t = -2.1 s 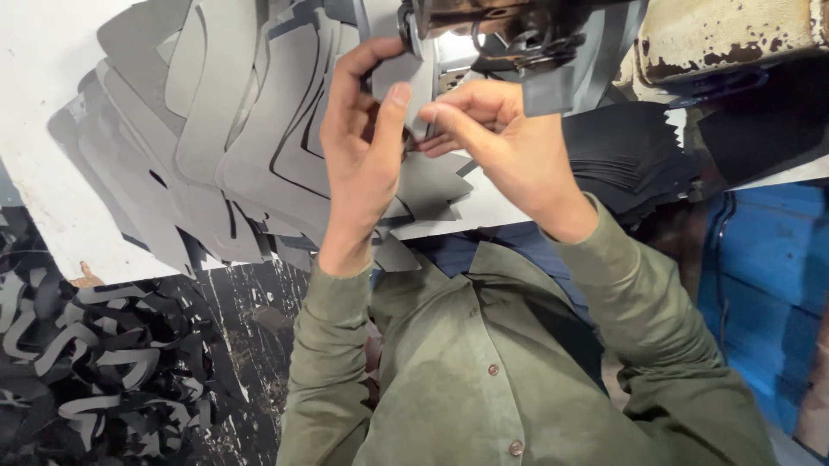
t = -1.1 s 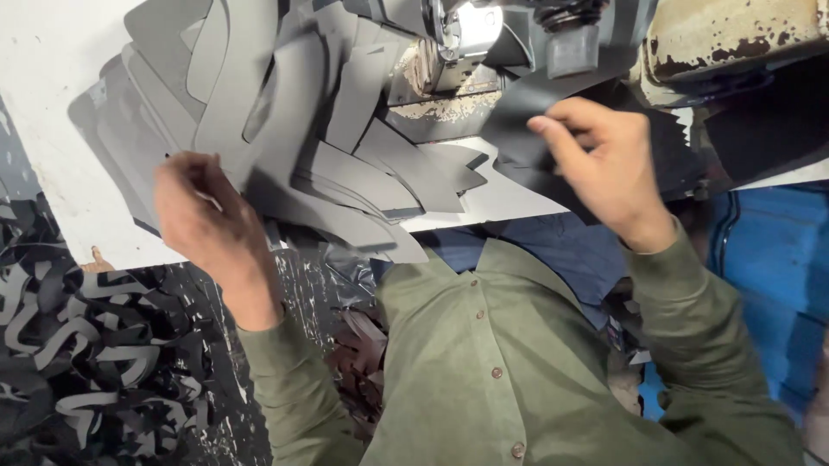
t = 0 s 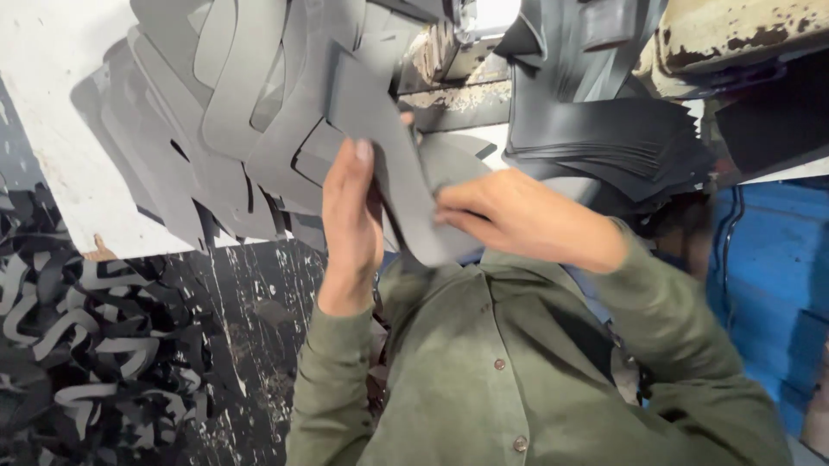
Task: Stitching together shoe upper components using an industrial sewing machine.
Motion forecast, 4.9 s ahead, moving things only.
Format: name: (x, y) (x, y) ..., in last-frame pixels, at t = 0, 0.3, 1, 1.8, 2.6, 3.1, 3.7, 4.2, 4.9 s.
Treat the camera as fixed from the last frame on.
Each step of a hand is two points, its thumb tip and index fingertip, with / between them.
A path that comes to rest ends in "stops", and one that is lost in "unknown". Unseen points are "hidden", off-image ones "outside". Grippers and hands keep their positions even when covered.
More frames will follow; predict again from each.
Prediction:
grey curved lining piece: (408, 194) (442, 199) (423, 165) (419, 148) (426, 88) (438, 68) (431, 103) (420, 73) hidden
black leather shoe upper piece: (389, 220) (423, 237) (384, 115) (383, 88) (400, 136) hidden hidden hidden hidden
black leather shoe upper piece: (557, 127) (557, 127) (557, 127) (557, 127) hidden hidden hidden hidden (539, 118)
left hand: (362, 144)/(392, 118) (416, 129)/(431, 98) (419, 99)/(421, 67) (430, 79)/(414, 41) (445, 123)/(422, 84) (401, 44)/(399, 11) (419, 69)/(413, 36) (415, 79)/(408, 50) (340, 151)/(309, 115)
right hand: (443, 224)/(449, 215) (470, 244)/(469, 244) (415, 233)/(413, 230) (442, 192)/(436, 182) (475, 91)/(479, 72) (475, 86)/(481, 78) (459, 123)/(448, 121) (453, 90)/(444, 93) (577, 104)/(583, 100)

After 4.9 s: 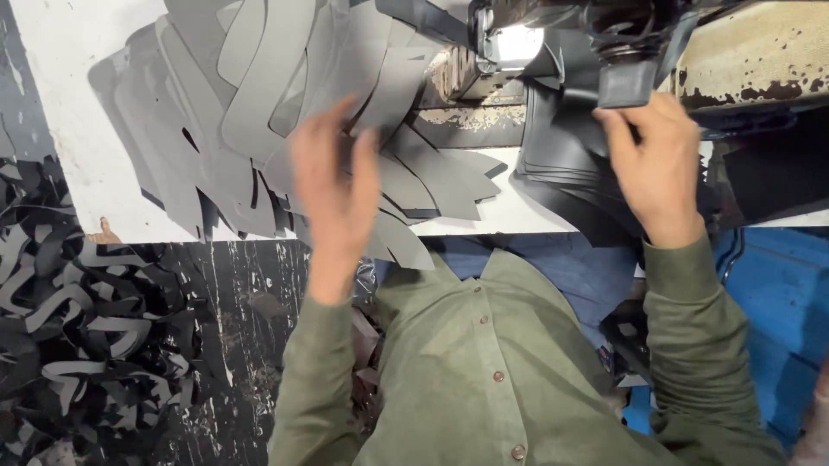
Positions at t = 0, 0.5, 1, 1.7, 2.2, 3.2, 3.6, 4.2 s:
grey curved lining piece: hidden (307, 108) (417, 110) (458, 192) (460, 156) (442, 140) (442, 147) (457, 129)
black leather shoe upper piece: (563, 123) (510, 127) (432, 195) (461, 83) (428, 118) (424, 82) (420, 79) (425, 70)
left hand: (369, 136)/(344, 98) (295, 157)/(265, 143) (403, 166)/(408, 171) (470, 126)/(473, 89) (467, 107)/(465, 66) (467, 80)/(461, 30) (465, 81)/(457, 39) (461, 96)/(447, 50)
right hand: (602, 113)/(608, 109) (507, 150)/(507, 151) (432, 181)/(446, 182) (455, 245)/(450, 244) (438, 225)/(442, 225) (445, 192)/(444, 195) (457, 190)/(453, 186) (481, 146)/(482, 139)

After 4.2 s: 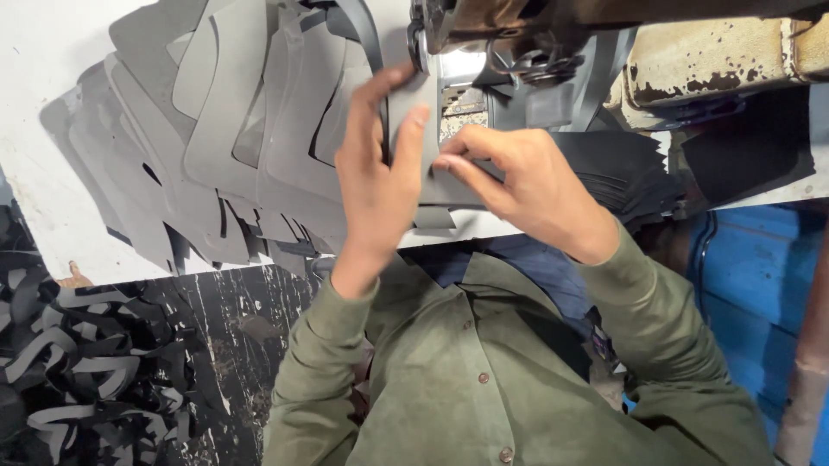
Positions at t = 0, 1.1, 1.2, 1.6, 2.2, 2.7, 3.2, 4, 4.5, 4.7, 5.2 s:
grey curved lining piece: (421, 149) (427, 114) (421, 119) (413, 99) (389, 13) hidden hidden hidden hidden hidden hidden
black leather shoe upper piece: (381, 97) hidden hidden (378, 73) (370, 25) hidden hidden hidden hidden hidden hidden
grey curved lining piece: hidden hidden hidden hidden hidden hidden hidden (281, 135) (401, 149) (413, 216) (434, 213)
black leather shoe upper piece: hidden hidden hidden hidden hidden (537, 137) (524, 132) (533, 156) (416, 243) (392, 234) (423, 135)
stack of black leather pieces: (602, 168) (602, 168) (602, 168) (602, 168) (602, 168) (599, 153) (579, 165) (608, 187) stops
left hand: (422, 117)/(404, 74) (415, 84)/(404, 48) (412, 84)/(399, 51) (406, 123)/(399, 84) (402, 21)/(397, 6) unknown
right hand: (446, 164)/(447, 157) (448, 138)/(440, 139) (447, 134)/(437, 133) (443, 122)/(432, 125) (468, 102)/(459, 98) (525, 182)/(582, 109) (518, 188)/(565, 103) (550, 160)/(565, 157) (423, 232)/(425, 224) (448, 262)/(453, 254) (440, 267)/(439, 263)

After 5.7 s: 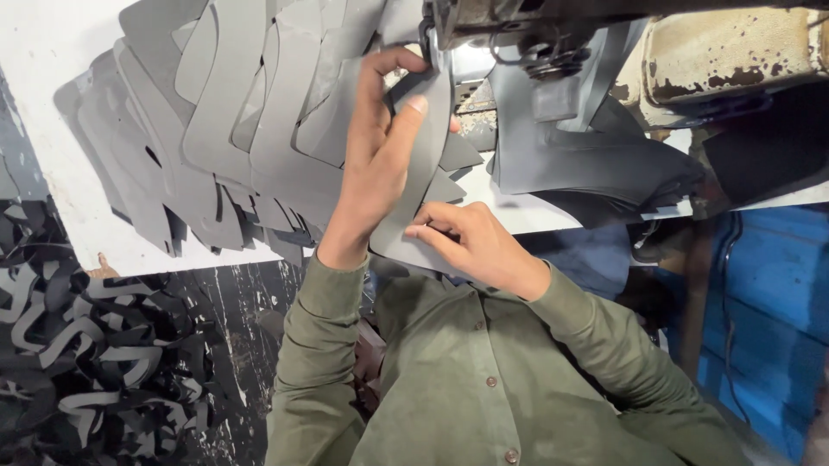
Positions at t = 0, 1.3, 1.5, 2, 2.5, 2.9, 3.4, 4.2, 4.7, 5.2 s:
grey curved lining piece: (422, 162) (427, 130) (427, 132) (431, 111) (436, 93) (431, 99) (421, 76) hidden hidden hidden
black leather shoe upper piece: (404, 91) (392, 95) (395, 105) (397, 132) (443, 161) hidden hidden hidden hidden hidden
grey curved lining piece: hidden hidden hidden hidden hidden hidden hidden (303, 126) (294, 163) (402, 218)
black leather shoe upper piece: (538, 158) hidden hidden hidden hidden hidden hidden (550, 140) (423, 161) (377, 129)
left hand: (422, 103)/(419, 71) (427, 96)/(411, 47) (429, 103)/(412, 56) (432, 121)/(414, 86) (413, 54)/(407, 26) (419, 81)/(411, 49) (416, 84)/(408, 49) (271, 116)/(228, 88) (271, 190)/(267, 181) (356, 166)/(391, 146)
right hand: (415, 232)/(420, 233) (446, 156)/(456, 148) (450, 154)/(460, 149) (471, 99)/(481, 78) (456, 122)/(457, 120) (452, 129)/(443, 128) (449, 99)/(439, 106) (554, 123)/(569, 114) (442, 169)/(439, 166) (439, 264)/(436, 264)

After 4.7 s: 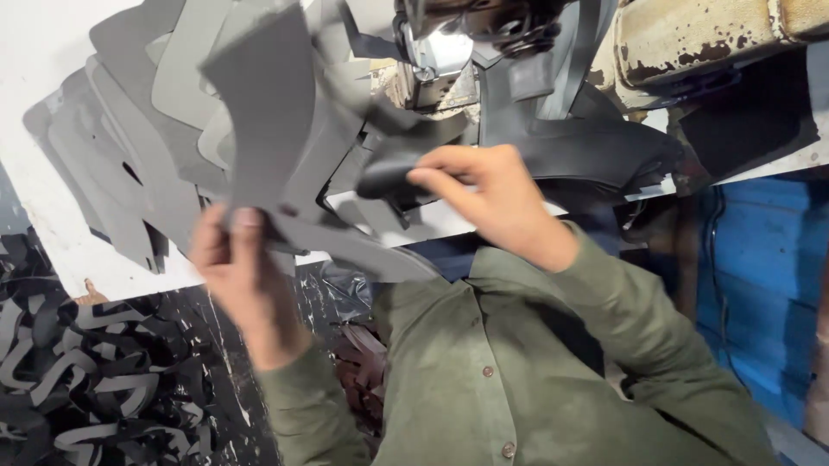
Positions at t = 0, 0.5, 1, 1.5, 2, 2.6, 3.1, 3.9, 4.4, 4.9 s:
grey curved lining piece: (272, 181) (387, 228) (417, 219) (406, 182) (400, 171) (401, 144) (415, 108) (403, 116) (397, 89) (353, 43)
black leather shoe upper piece: (402, 171) (354, 141) (394, 107) (366, 136) (361, 117) (384, 189) (421, 136) (367, 123) (359, 94) (335, 56)
left hand: (251, 211)/(246, 202) (334, 181)/(368, 158) (413, 155)/(410, 113) (399, 128)/(390, 89) (403, 109)/(385, 68) (418, 168)/(393, 126) (393, 105)/(371, 73) (389, 125)/(379, 88) (392, 95)/(383, 66) (361, 60)/(338, 34)
right hand: (422, 177)/(419, 173) (427, 271)/(424, 272) (438, 271)/(432, 270) (405, 250)/(408, 246) (422, 216)/(415, 210) (436, 145)/(441, 131) (461, 103)/(478, 91) (434, 144)/(424, 145) (425, 116)/(417, 118) (483, 151)/(511, 127)

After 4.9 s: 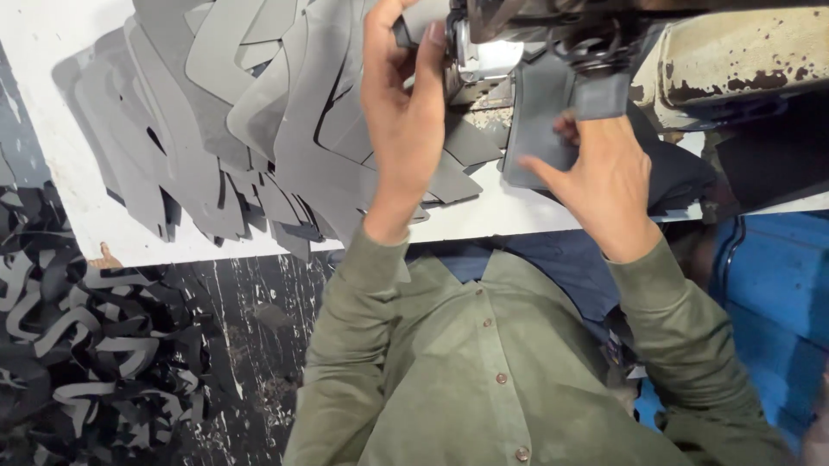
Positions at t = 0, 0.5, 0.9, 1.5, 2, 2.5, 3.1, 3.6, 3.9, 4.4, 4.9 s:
grey curved lining piece: hidden (304, 121) (427, 129) (458, 203) (454, 174) (447, 169) (464, 141) (466, 108) (473, 109) (460, 119) (454, 86)
black leather shoe upper piece: (544, 129) (527, 132) (414, 215) (443, 96) (427, 118) (424, 105) (431, 101) (426, 126) hidden hidden hidden
left hand: (428, 40)/(409, 11) (294, 149)/(274, 139) (389, 198)/(391, 184) (452, 142)/(467, 104) (464, 112)/(463, 73) (471, 106)/(458, 56) (462, 120)/(446, 78) (463, 119)/(441, 83) (442, 67)/(438, 42) (452, 77)/(446, 53) (450, 95)/(444, 60)
right hand: (528, 148)/(560, 127) (531, 166)/(531, 159) (428, 205)/(429, 194) (475, 254)/(466, 251) (442, 236)/(442, 235) (459, 209)/(459, 205) (488, 152)/(489, 146) (514, 93)/(534, 85) (498, 115)/(503, 111) (480, 133)/(472, 133) (480, 107)/(473, 109)

